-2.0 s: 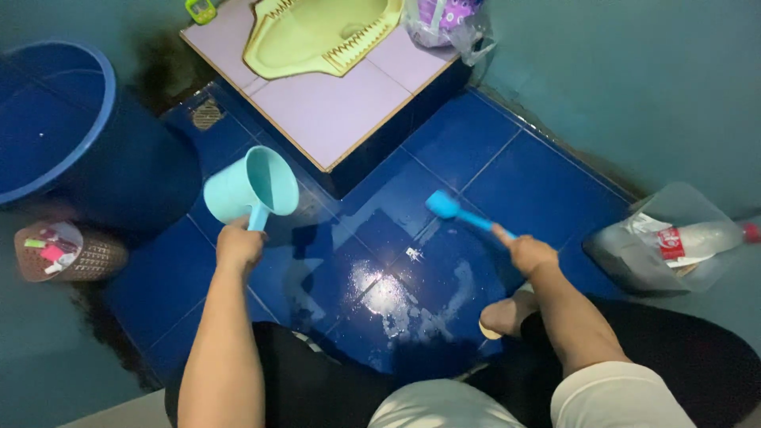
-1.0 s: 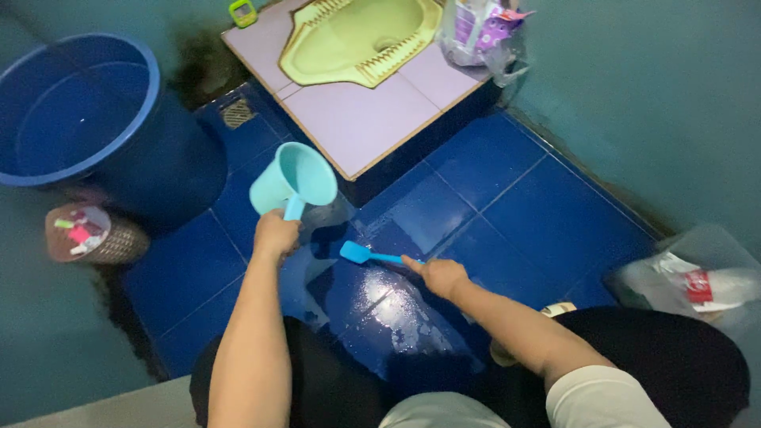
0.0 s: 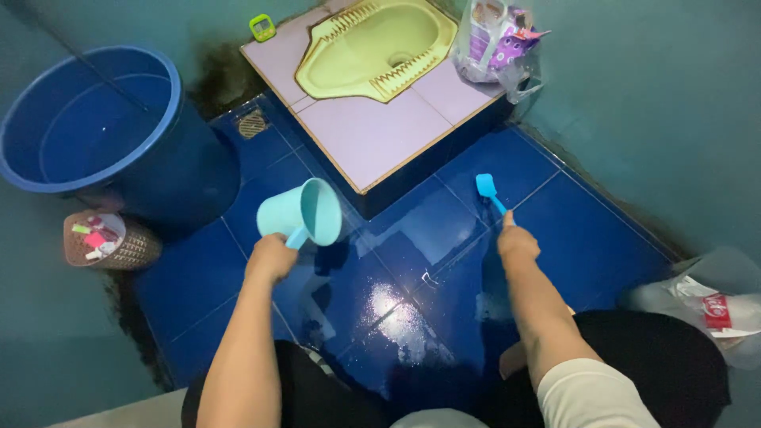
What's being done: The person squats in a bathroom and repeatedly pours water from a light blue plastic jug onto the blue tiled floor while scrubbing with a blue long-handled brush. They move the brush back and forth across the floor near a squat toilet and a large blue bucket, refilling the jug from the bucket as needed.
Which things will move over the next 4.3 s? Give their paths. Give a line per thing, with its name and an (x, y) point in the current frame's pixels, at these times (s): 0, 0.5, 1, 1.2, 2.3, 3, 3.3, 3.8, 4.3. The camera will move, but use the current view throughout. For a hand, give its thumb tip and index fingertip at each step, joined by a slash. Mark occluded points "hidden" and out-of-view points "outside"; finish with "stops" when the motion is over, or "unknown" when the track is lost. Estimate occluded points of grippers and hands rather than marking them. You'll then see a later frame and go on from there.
light blue plastic jug: (301, 214) (300, 203) (257, 159) (192, 130) (133, 159) (83, 117) (35, 121) (137, 314) (237, 337)
blue long-handled scrub brush: (495, 200) (490, 202) (472, 142) (392, 152) (333, 196) (365, 221) (367, 218) (376, 243) (363, 255)
left hand: (294, 254)/(291, 245) (296, 242)/(291, 235) (275, 216)/(262, 209) (229, 198)/(218, 191) (137, 171)/(138, 172) (99, 132)/(94, 139) (50, 144)/(59, 157) (157, 322)/(162, 326) (241, 352)/(245, 352)
right hand: (508, 232)/(508, 212) (506, 226)/(504, 225) (465, 206)/(484, 187) (414, 210)/(424, 186) (360, 231)/(359, 216) (392, 253)/(392, 237) (392, 247)/(395, 234) (407, 262)/(394, 245) (389, 275)/(382, 255)

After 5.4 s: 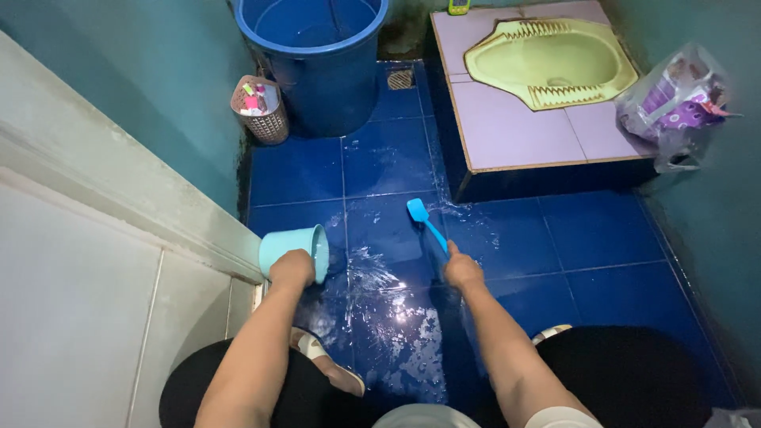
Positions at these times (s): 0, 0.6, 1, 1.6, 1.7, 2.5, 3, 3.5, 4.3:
light blue plastic jug: (296, 251) (318, 190) (292, 191) (291, 188) (281, 187) (276, 204) (281, 206) (273, 191) (286, 179)
blue long-handled scrub brush: (430, 227) (429, 222) (389, 231) (385, 224) (366, 229) (339, 222) (422, 178) (370, 209) (402, 207)
left hand: (304, 269)/(303, 268) (301, 243)/(304, 237) (303, 232)/(300, 233) (300, 229)/(294, 230) (295, 225)/(284, 225) (284, 237)/(275, 240) (282, 239)/(276, 240) (285, 226)/(279, 230) (293, 217)/(289, 217)
right hand: (449, 265)/(449, 243) (447, 262)/(449, 240) (416, 268)/(410, 247) (413, 249)/(404, 233) (391, 259)/(385, 242) (365, 251)/(355, 234) (428, 216)/(433, 200) (403, 246)/(391, 226) (426, 250)/(418, 226)

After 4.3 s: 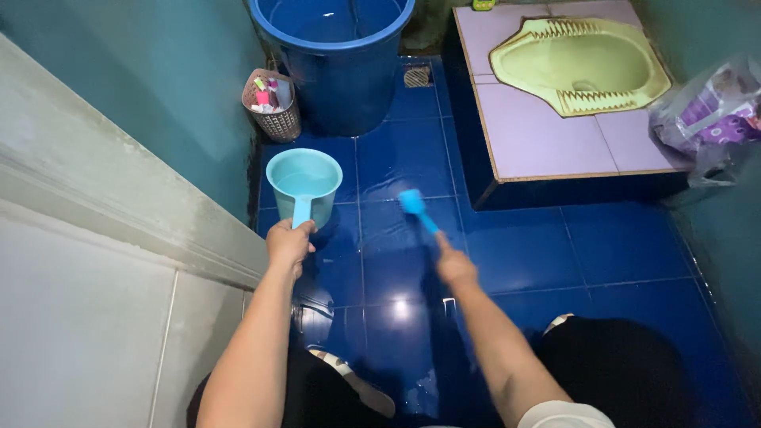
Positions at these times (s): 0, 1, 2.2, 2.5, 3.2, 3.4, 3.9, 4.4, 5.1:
light blue plastic jug: (304, 184) (301, 183) (301, 188) (307, 188) (312, 194) (318, 197) (321, 206) (305, 189) (273, 162)
blue long-handled scrub brush: (422, 215) (451, 206) (381, 245) (467, 221) (512, 241) (507, 244) (503, 246) (392, 263) (379, 235)
left hand: (311, 225)/(306, 225) (313, 224)/(298, 224) (312, 229)/(301, 227) (315, 228)/(305, 228) (316, 232)/(304, 232) (319, 234)/(307, 233) (319, 241)/(310, 240) (313, 224)/(311, 229) (294, 207)/(289, 207)
right hand: (447, 261)/(439, 235) (465, 251)/(465, 227) (422, 289)/(407, 260) (481, 269)/(481, 242) (523, 293)/(530, 267) (512, 296)/(519, 270) (522, 307)/(520, 275) (434, 307)/(419, 280) (410, 281)/(403, 256)

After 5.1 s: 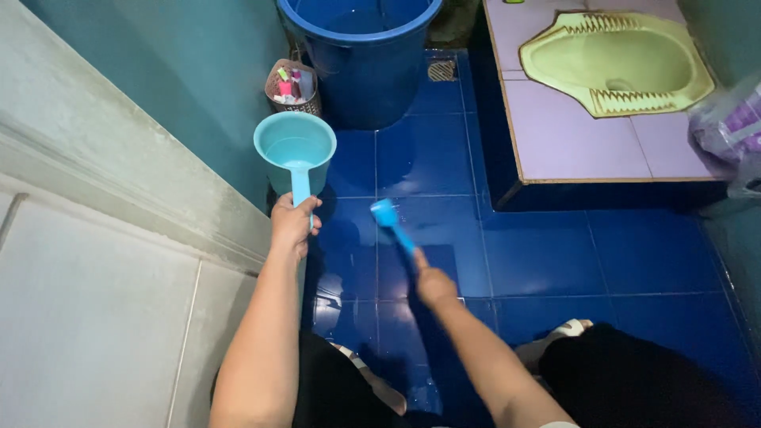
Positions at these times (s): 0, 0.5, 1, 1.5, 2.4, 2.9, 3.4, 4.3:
light blue plastic jug: (296, 151) (289, 154) (280, 142) (274, 136) (302, 172) (297, 175) stops
blue long-handled scrub brush: (397, 229) (460, 191) (335, 224) (387, 177) (403, 199) (466, 194) (355, 227) (418, 178)
left hand: (315, 198)/(309, 197) (306, 196)/(303, 196) (299, 193)/(297, 192) (297, 189)/(293, 187) (315, 205)/(314, 209) (310, 211)/(312, 214) (309, 217)/(309, 220) (309, 219)/(309, 223)
right hand: (427, 277)/(420, 251) (475, 236)/(476, 211) (372, 251)/(358, 234) (397, 218)/(404, 197) (431, 242)/(427, 220) (478, 239)/(483, 214) (399, 244)/(388, 232) (445, 212)/(441, 213)

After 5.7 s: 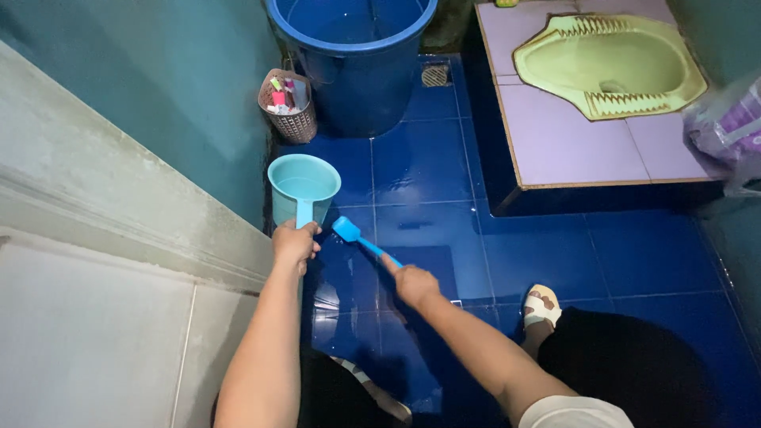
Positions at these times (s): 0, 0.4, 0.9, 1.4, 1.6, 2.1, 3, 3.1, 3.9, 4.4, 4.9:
light blue plastic jug: (303, 188) (302, 186) (294, 187) (296, 172) (292, 156) (247, 122) (300, 168) (301, 166) (316, 176) (326, 183) (329, 186)
blue long-handled scrub brush: (364, 243) (467, 201) (351, 243) (430, 202) (356, 237) (446, 193) (461, 183) (447, 189) (426, 224) (485, 229) (380, 257)
left hand: (313, 227)/(310, 227) (311, 227)/(307, 225) (309, 227)/(307, 228) (314, 231)/(302, 217) (303, 235)/(300, 215) (278, 219)/(273, 199) (308, 223)/(298, 220) (309, 223)/(299, 218) (317, 230)/(309, 224) (327, 232)/(314, 226) (328, 235)/(317, 228)
right hand: (405, 279)/(387, 256) (477, 241)/(477, 231) (392, 275)/(372, 258) (442, 246)/(439, 247) (392, 275)/(378, 254) (460, 236)/(460, 213) (471, 214)/(468, 220) (456, 228)/(454, 235) (445, 266)/(445, 277) (502, 270)/(498, 249) (414, 294)/(421, 285)

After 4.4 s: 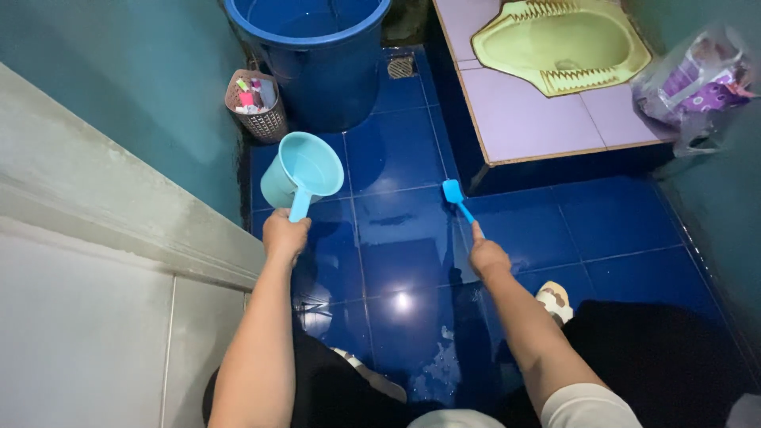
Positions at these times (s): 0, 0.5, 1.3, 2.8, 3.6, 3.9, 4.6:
light blue plastic jug: (302, 172) (305, 175) (300, 176) (315, 187) (325, 205) (333, 206) (326, 202)
blue long-handled scrub brush: (461, 206) (363, 242) (350, 228) (412, 225) (488, 225) (422, 240) (458, 250)
left hand: (307, 221)/(294, 217) (309, 224)/(298, 218) (307, 224)/(295, 219) (311, 230)/(300, 223) (318, 241)/(304, 234) (323, 240)/(316, 242) (315, 234)/(308, 236)
right hand: (481, 243)/(476, 223) (399, 273)/(405, 265) (392, 261)/(372, 245) (452, 267)/(436, 241) (517, 276)/(508, 247) (462, 288)/(447, 258) (502, 306)/(486, 273)

